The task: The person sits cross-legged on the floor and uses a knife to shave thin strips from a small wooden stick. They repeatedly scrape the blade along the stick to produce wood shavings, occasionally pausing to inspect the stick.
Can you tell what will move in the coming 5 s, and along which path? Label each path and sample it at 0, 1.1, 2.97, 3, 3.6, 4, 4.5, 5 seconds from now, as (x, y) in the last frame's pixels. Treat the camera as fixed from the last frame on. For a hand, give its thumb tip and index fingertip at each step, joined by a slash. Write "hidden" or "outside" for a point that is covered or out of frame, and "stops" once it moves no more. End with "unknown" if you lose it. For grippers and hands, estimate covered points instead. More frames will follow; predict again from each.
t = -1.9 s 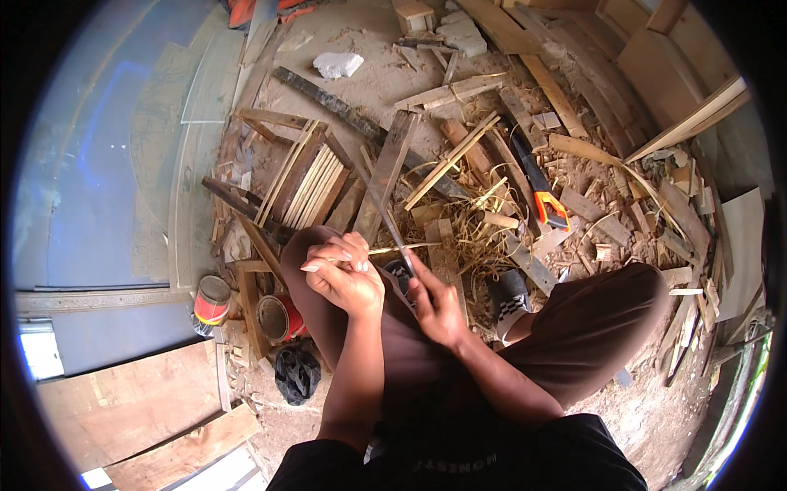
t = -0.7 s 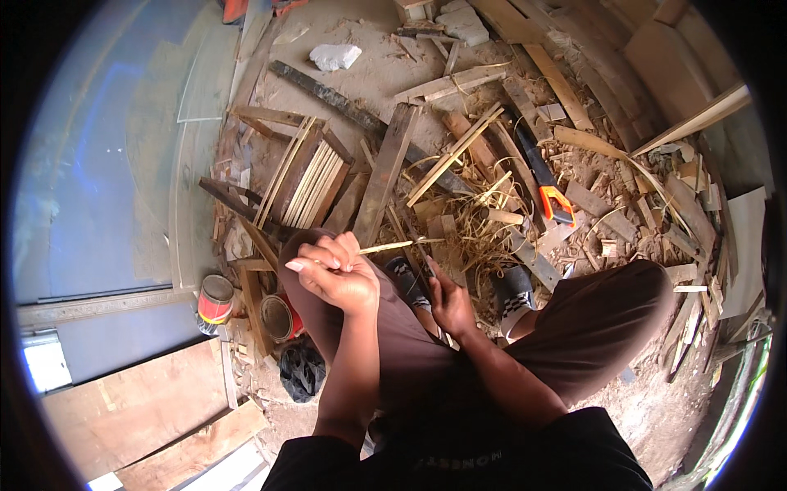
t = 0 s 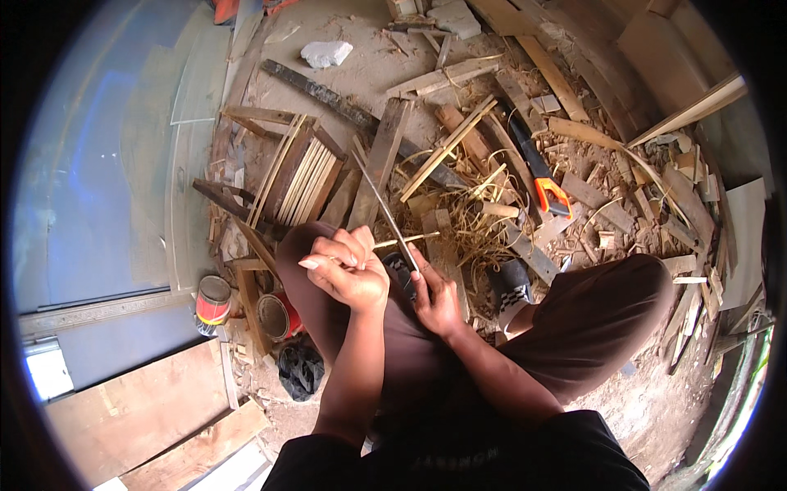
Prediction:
thin pale wooden stick: (384, 244) (392, 237) (364, 258) (363, 258) (376, 252) (377, 251) (379, 242) (367, 237)
long knife with wooden handle: (395, 230) (441, 247) (397, 245) (388, 244) (367, 248) (437, 249) (445, 251) (445, 252)
left hand: (297, 260)/(346, 263) (295, 249)/(343, 253) (263, 269)/(310, 281) (265, 271)/(312, 283) (272, 272)/(318, 286) (278, 270)/(326, 282) (283, 253)/(331, 265) (264, 244)/(312, 248)
right hand: (417, 273)/(414, 246) (443, 271)/(444, 260) (417, 282)/(415, 259) (407, 284)/(404, 258) (396, 290)/(388, 259) (440, 270)/(441, 254) (447, 272)/(448, 257) (442, 273)/(445, 259)

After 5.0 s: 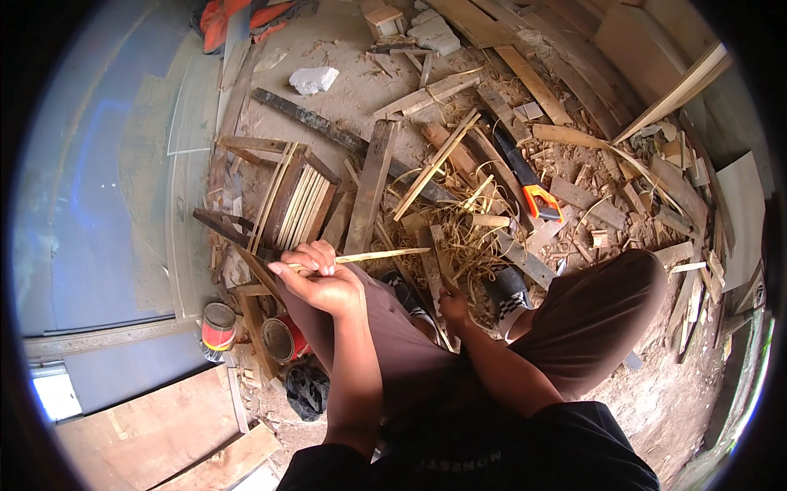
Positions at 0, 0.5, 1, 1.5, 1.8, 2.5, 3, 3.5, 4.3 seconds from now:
thin pale wooden stick: (360, 257) (368, 267) (370, 265) (359, 267) (355, 267) (364, 265) (364, 264) (364, 260) (297, 187)
long knife with wooden handle: (440, 266) (383, 248) (416, 257) (417, 257) (418, 256) (427, 257) (427, 265) (417, 258) (483, 204)
left hand: (266, 268)/(311, 270) (291, 291)/(333, 282) (296, 285)/(338, 279) (265, 289)/(313, 291) (265, 286)/(311, 290) (270, 281)/(317, 287) (270, 280)/(315, 285) (269, 272)/(314, 278) (164, 245)/(197, 235)
right hand: (439, 287)/(441, 274) (405, 293)/(403, 271) (423, 282)/(420, 268) (424, 283)/(421, 267) (425, 283)/(423, 270) (429, 282)/(427, 275) (429, 287)/(432, 270) (425, 285)/(424, 269) (476, 232)/(472, 234)

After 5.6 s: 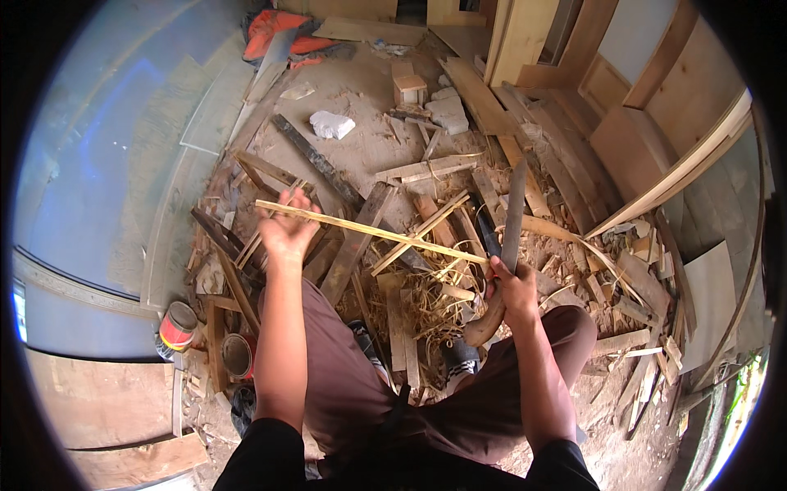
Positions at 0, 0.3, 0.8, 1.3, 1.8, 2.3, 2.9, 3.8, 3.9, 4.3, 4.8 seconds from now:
thin pale wooden stick: (369, 230) (416, 151) (405, 171) (368, 238) (354, 290) (358, 298) (367, 313) (372, 300) (375, 300) (362, 299) (372, 299)
long knife with wooden handle: (510, 242) (507, 246) (459, 242) (481, 227) (471, 235) (463, 241) (395, 310) (384, 307) (377, 300) (369, 311) (371, 304)
left hand: (258, 210)/(290, 192) (422, 223)/(435, 229) (428, 242)/(423, 227) (329, 230)/(356, 234) (324, 272)/(336, 285) (302, 278)/(338, 280) (315, 299)/(344, 316) (306, 296)/(342, 314) (307, 299)/(344, 315) (288, 299)/(325, 318) (297, 302)/(331, 319)
right hand: (494, 258)/(492, 269) (488, 254)/(483, 258) (443, 258)/(436, 262) (469, 227)/(463, 227) (461, 228)/(456, 230) (453, 242)/(444, 239) (406, 345)/(407, 318) (396, 349)/(395, 322) (392, 349)/(390, 320) (386, 354)/(382, 326) (389, 351)/(390, 323)

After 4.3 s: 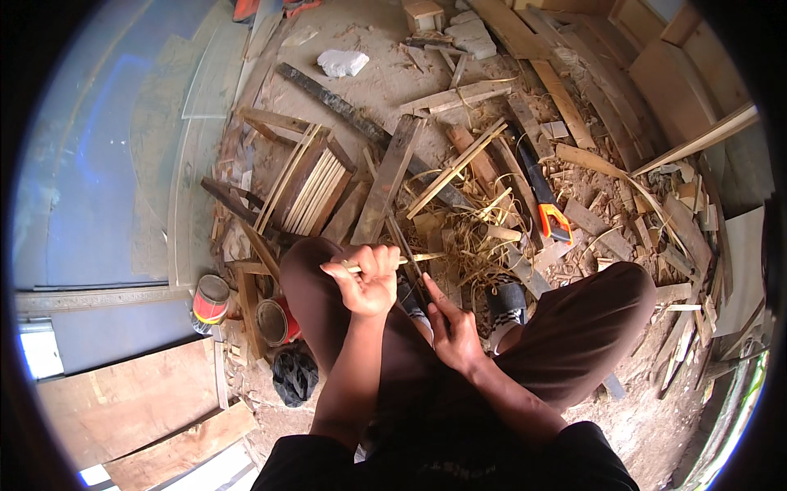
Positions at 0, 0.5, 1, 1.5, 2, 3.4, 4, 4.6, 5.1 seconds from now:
thin pale wooden stick: (405, 259) (416, 258) (413, 253) (407, 259) (405, 264) (403, 260) (399, 261) (396, 259) (388, 259)
long knife with wooden handle: (412, 264) (414, 256) (428, 254) (437, 263) (421, 248) (433, 258) (416, 251) (403, 244) (398, 241)
left hand: (315, 271)/(362, 283) (325, 274)/(368, 284) (323, 257)/(364, 273) (340, 252)/(367, 276) (330, 239)/(369, 277) (337, 227)/(365, 268) (334, 232)/(362, 272) (331, 231)/(360, 270) (318, 233)/(346, 273)
right hand: (433, 312)/(427, 280) (437, 309)/(436, 276) (439, 299)/(441, 270) (442, 302)/(444, 276) (435, 304)/(438, 273) (437, 295)/(443, 269) (428, 298)/(427, 269) (420, 290)/(420, 262) (415, 287)/(415, 259)

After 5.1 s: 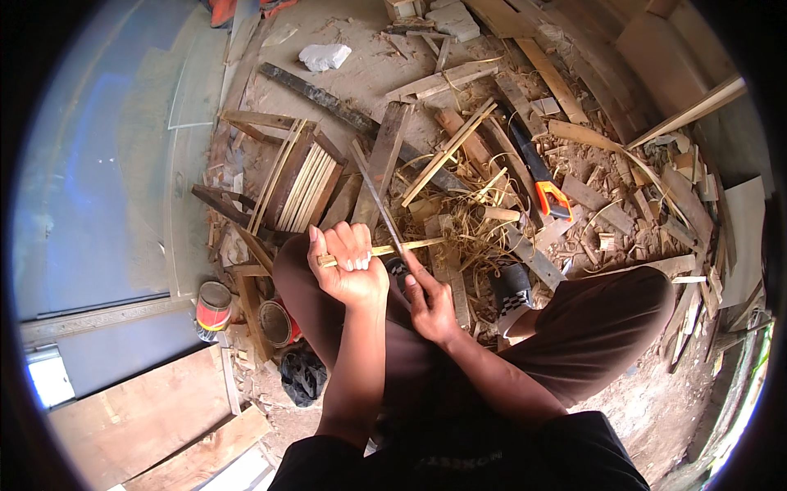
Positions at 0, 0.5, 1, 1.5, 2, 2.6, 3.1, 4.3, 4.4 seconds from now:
thin pale wooden stick: (381, 250) (379, 248) (387, 247) (395, 246) (383, 246) (391, 245) (395, 241) hidden hidden
long knife with wooden handle: (392, 231) (405, 238) (417, 239) (421, 241) (411, 242) (422, 245) (419, 242) (452, 241) (452, 241)
left hand: (306, 230)/(339, 269) (296, 229)/(334, 263) (294, 261)/(342, 250) (320, 243)/(344, 244) (306, 233)/(334, 240) (327, 235)/(345, 244) (336, 220)/(355, 229) (353, 145)/(395, 184) (352, 145)/(394, 182)
right hand: (413, 276)/(411, 248) (419, 280)/(419, 253) (426, 275)/(428, 250) (432, 277)/(431, 250) (429, 277)/(426, 251) (429, 274)/(428, 249) (431, 274)/(429, 249) (456, 269)/(452, 257) (456, 273)/(453, 256)

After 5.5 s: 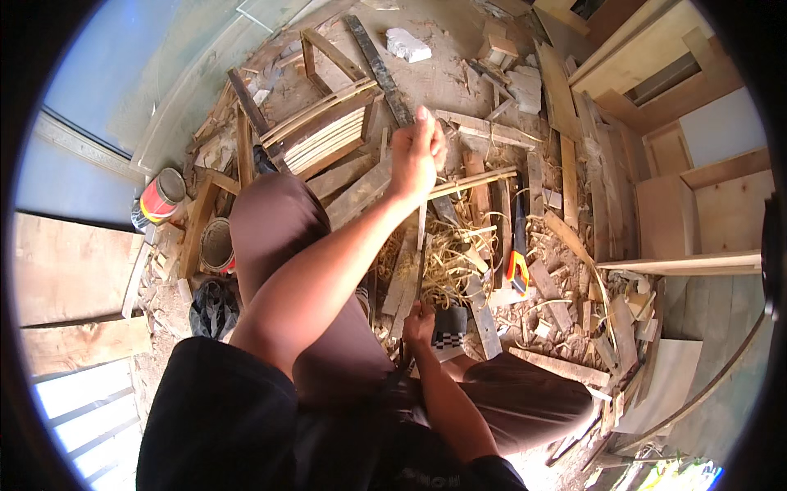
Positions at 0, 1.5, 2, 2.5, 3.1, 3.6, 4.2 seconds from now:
thin pale wooden stick: (423, 218) (453, 208) (445, 217) (441, 232) (427, 235) (439, 233) (445, 233)
long knife with wooden handle: (421, 273) (470, 262) (466, 273) (438, 274) (417, 268) (423, 266) (399, 234)
left hand: (419, 106)/(427, 151) (474, 159)/(465, 160) (465, 160)/(465, 164) (434, 193)/(436, 193) (380, 222)/(375, 229) (401, 232)/(393, 234) (397, 213)/(394, 222)
right hand: (417, 298)/(414, 302) (466, 277)/(448, 281) (456, 286)/(441, 292) (430, 292)/(414, 299) (414, 284)/(404, 277) (419, 282)/(401, 298) (407, 278)/(405, 260)

